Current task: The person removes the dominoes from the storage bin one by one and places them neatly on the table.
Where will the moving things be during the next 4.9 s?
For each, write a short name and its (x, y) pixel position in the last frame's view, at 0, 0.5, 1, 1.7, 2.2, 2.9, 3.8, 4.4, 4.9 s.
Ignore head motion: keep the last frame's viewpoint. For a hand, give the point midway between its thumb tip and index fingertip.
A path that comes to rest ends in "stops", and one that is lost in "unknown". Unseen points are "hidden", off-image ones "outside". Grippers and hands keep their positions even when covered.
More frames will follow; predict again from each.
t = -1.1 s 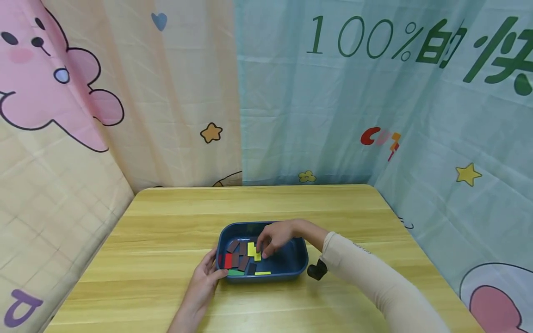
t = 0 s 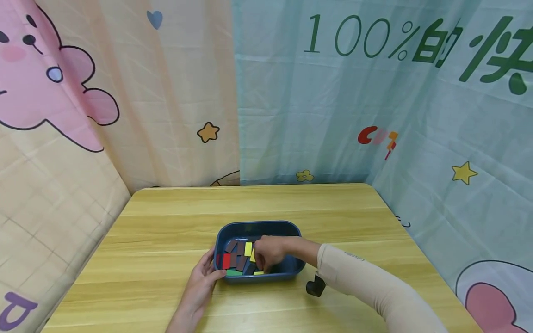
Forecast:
yellow domino: (260, 273) (262, 272) (260, 269) (259, 266) (261, 258) (280, 234) (306, 226) (313, 234) (311, 234)
right hand: (261, 274) (259, 273) (258, 270) (258, 269) (262, 260) (280, 237) (305, 228) (312, 236) (311, 236)

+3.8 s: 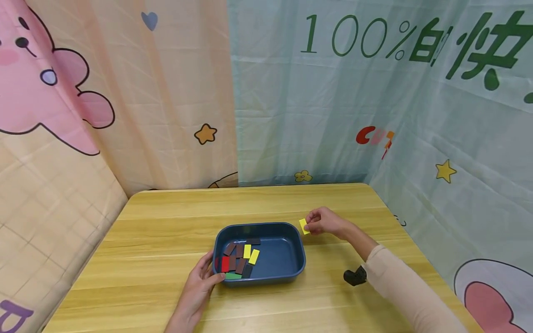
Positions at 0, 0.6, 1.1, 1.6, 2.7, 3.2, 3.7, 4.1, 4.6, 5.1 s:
yellow domino: (305, 227) (313, 235) stops
right hand: (304, 229) (312, 236) (310, 237) (311, 232) (273, 227) (262, 232) (251, 240) (247, 256) (250, 259) (250, 261)

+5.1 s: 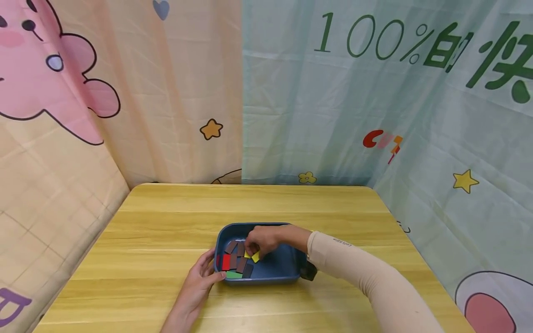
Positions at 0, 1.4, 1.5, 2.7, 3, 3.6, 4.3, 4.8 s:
yellow domino: (256, 256) (265, 240) (266, 239) (309, 224) (317, 227) (321, 236) stops
right hand: (253, 260) (262, 242) (263, 241) (306, 225) (316, 228) (320, 237) (318, 232) (314, 221)

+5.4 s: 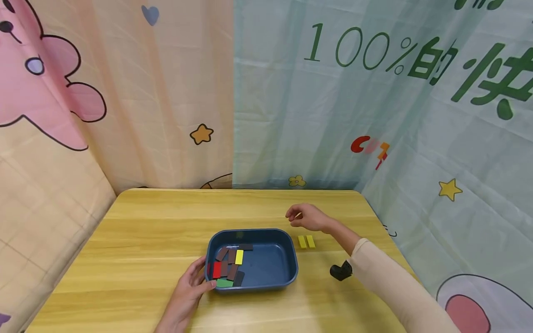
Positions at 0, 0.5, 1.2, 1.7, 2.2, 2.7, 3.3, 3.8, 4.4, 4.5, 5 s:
black domino: (246, 247) (246, 247) (246, 247) (246, 247) (245, 249) (245, 251) (247, 254) (251, 247) (262, 239) (267, 237) (285, 227)
right hand: (287, 223) (270, 227) (250, 242) (244, 251) (242, 252) (244, 256) (245, 257) (248, 250) (260, 242) (264, 240) (282, 230)

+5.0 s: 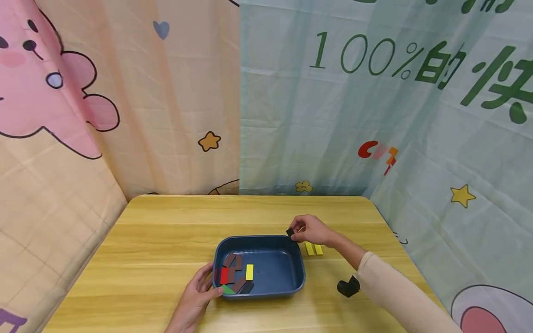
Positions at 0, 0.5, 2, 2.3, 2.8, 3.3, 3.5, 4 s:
black domino: (291, 233) (311, 235) (328, 249) stops
right hand: (289, 236) (308, 236) (326, 243) (321, 238) (305, 239) (289, 244) (282, 244) (265, 251)

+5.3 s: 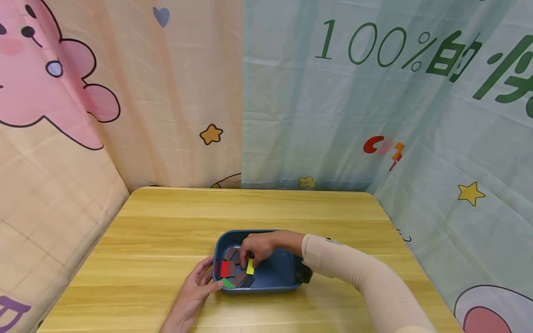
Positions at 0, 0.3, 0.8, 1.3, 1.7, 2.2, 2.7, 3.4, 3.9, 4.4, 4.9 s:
yellow domino: (251, 266) (251, 267) (250, 264) (252, 255) (263, 246) (279, 237) (295, 233) (322, 231) (334, 235) (339, 242) (339, 243)
right hand: (246, 270) (250, 271) (250, 266) (250, 258) (262, 249) (277, 240) (294, 235) (320, 233) (332, 236) (339, 244) (338, 246)

